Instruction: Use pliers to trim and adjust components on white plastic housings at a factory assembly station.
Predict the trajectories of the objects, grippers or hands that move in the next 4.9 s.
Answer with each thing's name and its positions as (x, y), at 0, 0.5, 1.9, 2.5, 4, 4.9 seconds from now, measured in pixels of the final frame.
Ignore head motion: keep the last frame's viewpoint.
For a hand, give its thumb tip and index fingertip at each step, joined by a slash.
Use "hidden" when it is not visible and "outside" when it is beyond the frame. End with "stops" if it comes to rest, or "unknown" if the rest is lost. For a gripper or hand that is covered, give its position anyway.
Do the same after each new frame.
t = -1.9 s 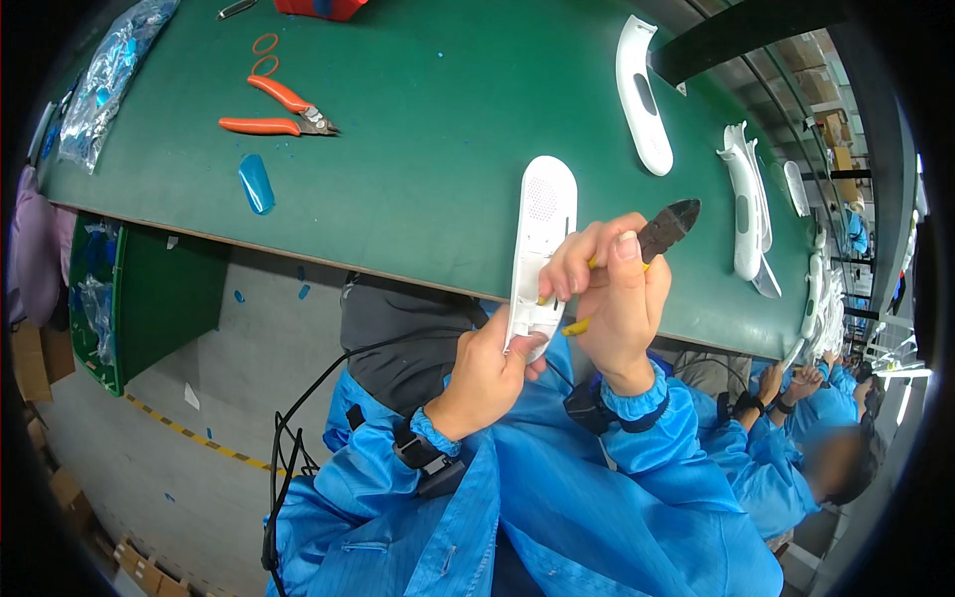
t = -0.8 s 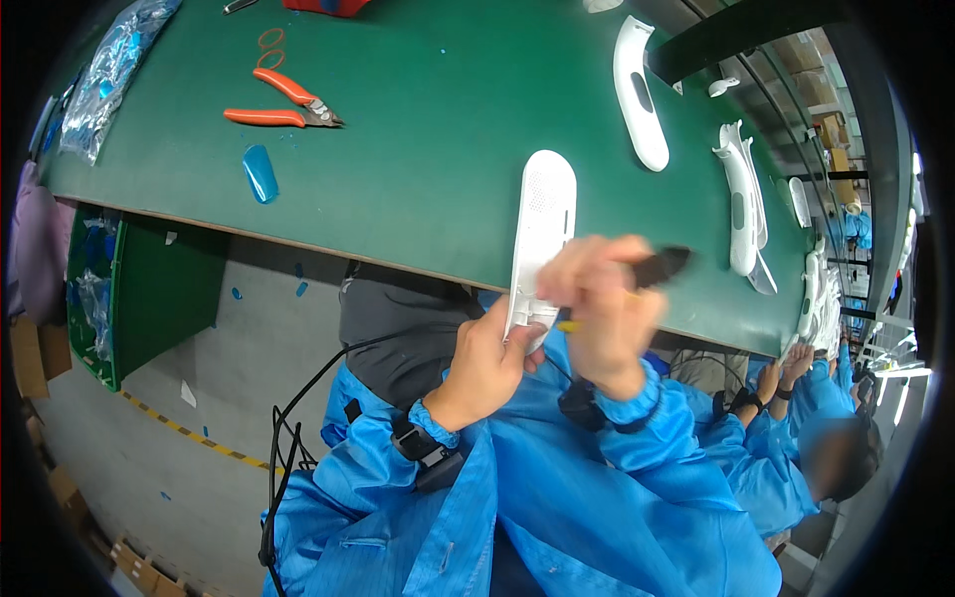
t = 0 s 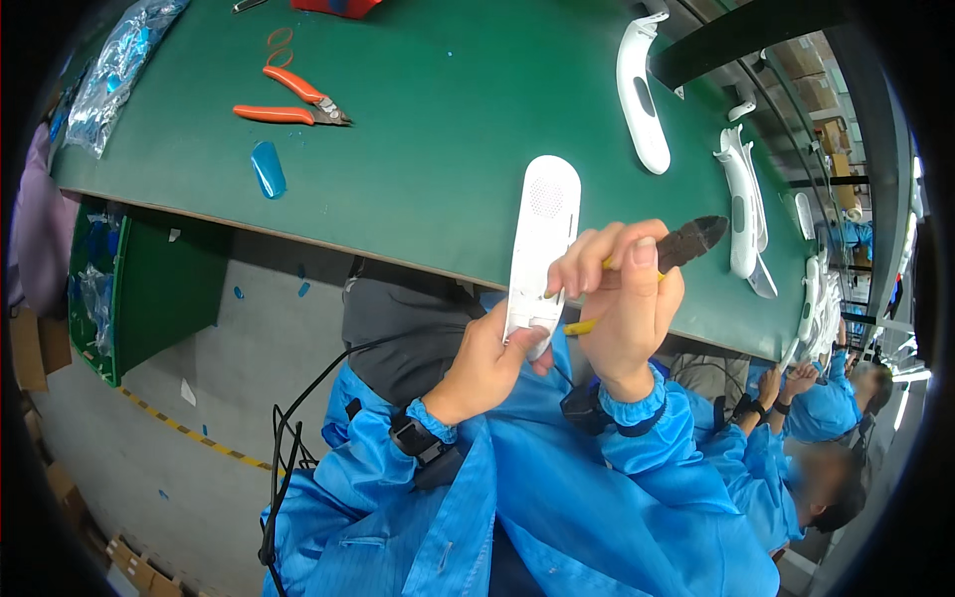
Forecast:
yellow-handled cutting pliers: (664, 254) (637, 243) (694, 262) outside (739, 247) (706, 219)
white plastic housing: (542, 251) (550, 247) (527, 249) outside (660, 13) (660, 13)
white plastic housing: (639, 96) (639, 96) (639, 96) (639, 96) (651, 190) (551, 301)
left hand: (537, 325)/(545, 319) (540, 331)/(551, 322) (532, 332)/(543, 326) (510, 211)/(492, 130) (474, 214)/(490, 153) (521, 292)/(581, 325)
right hand: (640, 243)/(609, 257) (619, 228)/(590, 244) (630, 264)/(617, 252) outside (708, 242)/(705, 224) (679, 205)/(647, 227)

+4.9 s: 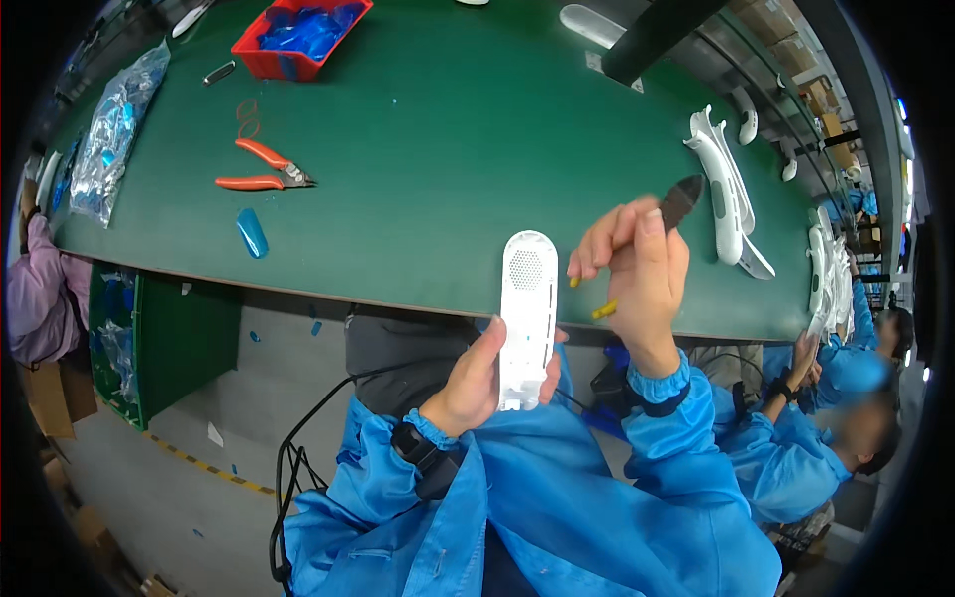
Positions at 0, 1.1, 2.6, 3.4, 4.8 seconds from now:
yellow-handled cutting pliers: (661, 219) (612, 250) (626, 256) (631, 250) (615, 265)
white plastic housing: (527, 319) (524, 317) (528, 317) (529, 312) (532, 277)
left hand: (493, 315)/(561, 339) (496, 316)/(560, 336) (502, 316)/(563, 341) (504, 317)/(563, 339) (535, 344)/(541, 338)
right hand: (628, 211)/(603, 237) (602, 241)/(575, 268) (611, 244)/(588, 272) (605, 240)/(580, 256) (594, 257)/(570, 273)

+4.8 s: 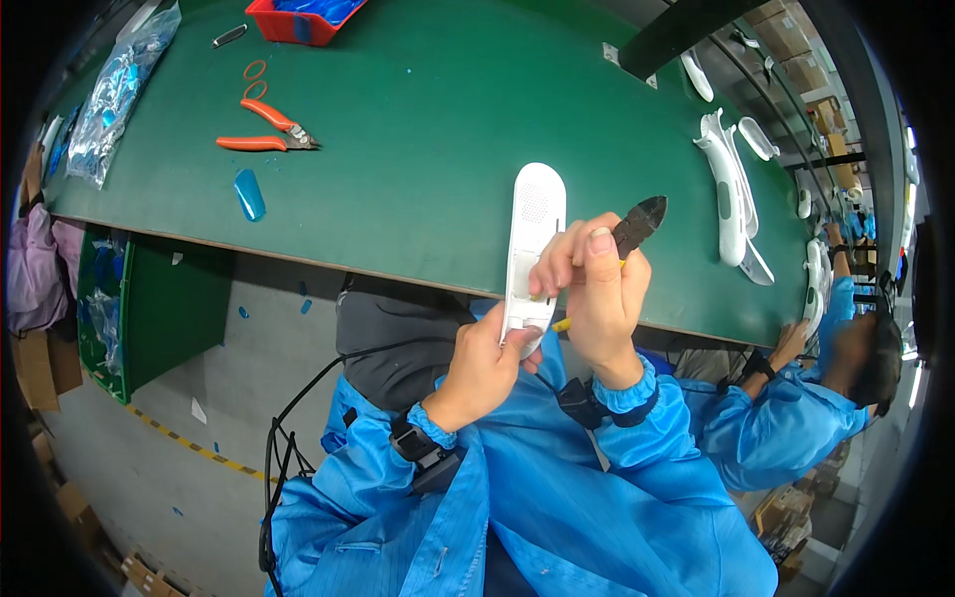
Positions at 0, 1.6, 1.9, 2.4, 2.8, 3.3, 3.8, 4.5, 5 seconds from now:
yellow-handled cutting pliers: (621, 242) (618, 236) (609, 238) (571, 254) (584, 256) (597, 236) outside (616, 26) (626, 39)
white plastic housing: (533, 254) (533, 255) (536, 255) (535, 250) (539, 249) (532, 206) outside outside outside
left hand: (530, 324)/(536, 318) (535, 328)/(546, 331) (537, 329)/(549, 336) (529, 326)/(541, 328) (532, 324)/(538, 325) (546, 315)/(550, 284) (443, 193)/(440, 161) (429, 190)/(430, 174) (428, 192)/(430, 178)
right hand: (600, 232)/(574, 248) (596, 219)/(573, 247) (587, 222)/(564, 252) (537, 249)/(530, 264) (570, 259)/(549, 272) (552, 256)/(563, 221) outside (604, 11)/(611, 15) (608, 26)/(617, 31)

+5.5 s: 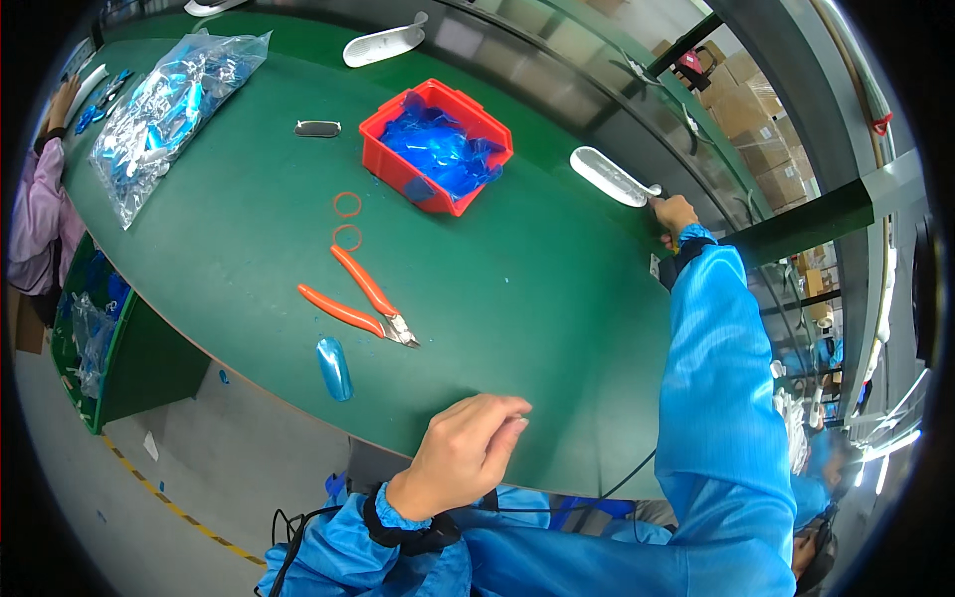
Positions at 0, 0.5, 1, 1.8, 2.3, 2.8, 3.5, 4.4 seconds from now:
yellow-handled cutting pliers: (666, 227) (687, 174) (729, 253) (651, 396) (675, 437) (623, 455) (632, 462) (638, 453)
white plastic housing: hidden hidden (636, 216) (542, 493) (544, 485) stops
left hand: (517, 419)/(522, 408) (510, 412)/(516, 403) (497, 402)/(494, 373) (522, 491)/(560, 496) (516, 476)/(563, 501) stops
right hand: (654, 202)/(663, 215) (677, 178)/(685, 182) (731, 213)/(704, 221) (648, 401)/(618, 400) (675, 439)/(639, 425) (612, 451)/(587, 457) (619, 460)/(594, 466) (631, 446)/(604, 459)

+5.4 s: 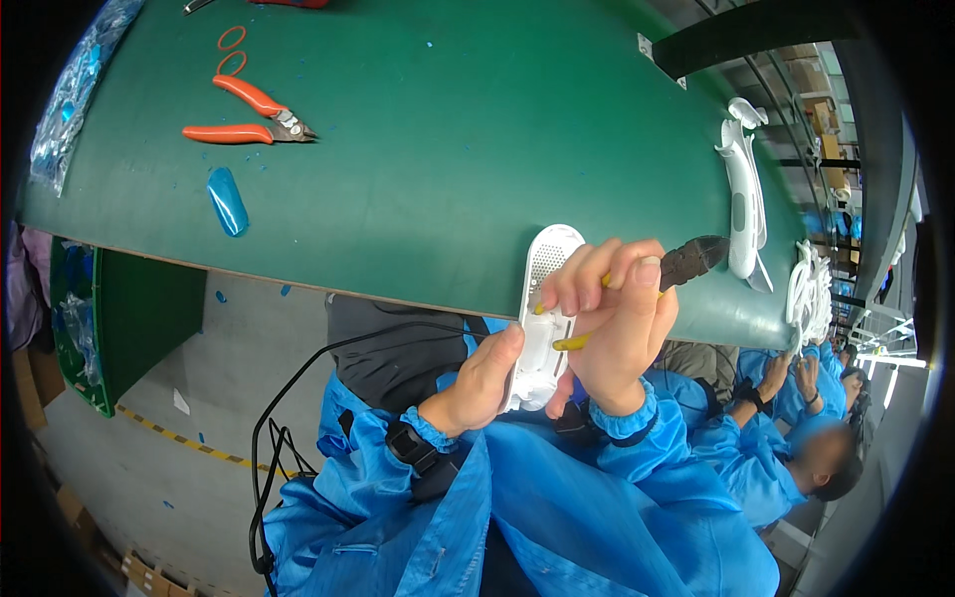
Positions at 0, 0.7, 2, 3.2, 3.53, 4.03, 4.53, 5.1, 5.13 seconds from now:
yellow-handled cutting pliers: (664, 272) (645, 272) (650, 291) (684, 265) (663, 277) (652, 294) (660, 295) (649, 287) (649, 287)
white plastic housing: (545, 318) (535, 309) (537, 308) (523, 258) (528, 249) (533, 250) (532, 248) stops
left hand: (506, 321)/(570, 327) (501, 310)/(573, 338) (512, 318)/(571, 357) (535, 348)/(534, 332) (536, 338)/(538, 323) stops
right hand: (650, 256)/(615, 277) (626, 262)/(594, 281) (626, 276)/(603, 293) (676, 250)/(636, 274) (643, 268)/(610, 283) (630, 284)/(603, 298) (626, 280)/(599, 291) (626, 275)/(594, 283) (624, 277)/(593, 285)

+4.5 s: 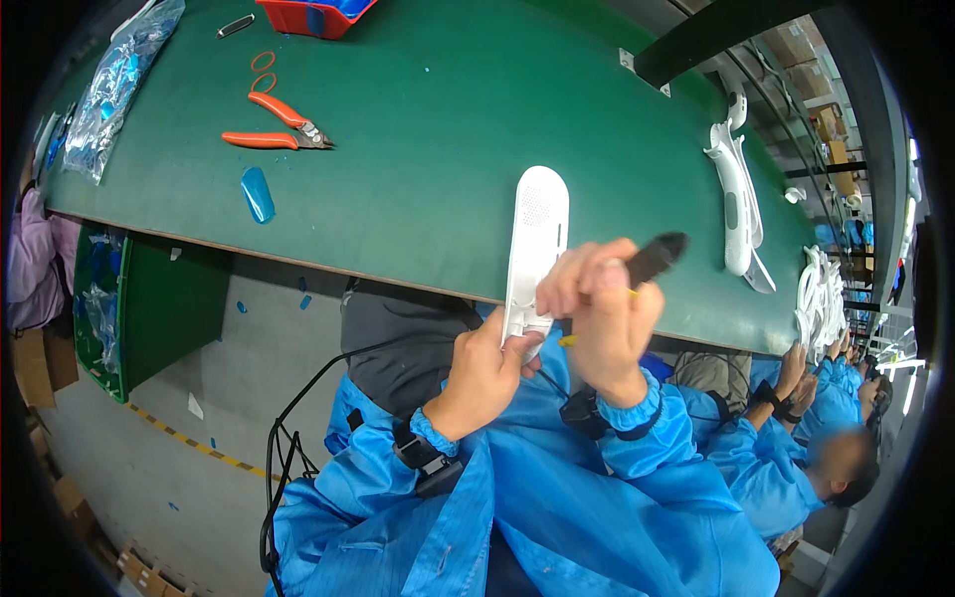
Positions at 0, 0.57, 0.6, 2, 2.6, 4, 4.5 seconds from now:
yellow-handled cutting pliers: (631, 272) (620, 265) (619, 264) (640, 281) (666, 260) outside (659, 160)
white plastic housing: (534, 258) (538, 252) (537, 252) (556, 264) (535, 252) (581, 5) (581, 5)
white plastic housing: hidden hidden hidden hidden hidden outside (545, 110)
left hand: (530, 328)/(534, 315) (528, 326)/(531, 312) (528, 328)/(531, 313) (530, 338)/(540, 331) (532, 337)/(545, 316) (450, 195)/(454, 183) (464, 194)/(494, 178)
right hand: (596, 258)/(575, 272) (595, 252)/(569, 264) (594, 255)/(569, 266) (596, 267)/(572, 278) (613, 271)/(606, 247) outside (615, 162)/(607, 143)

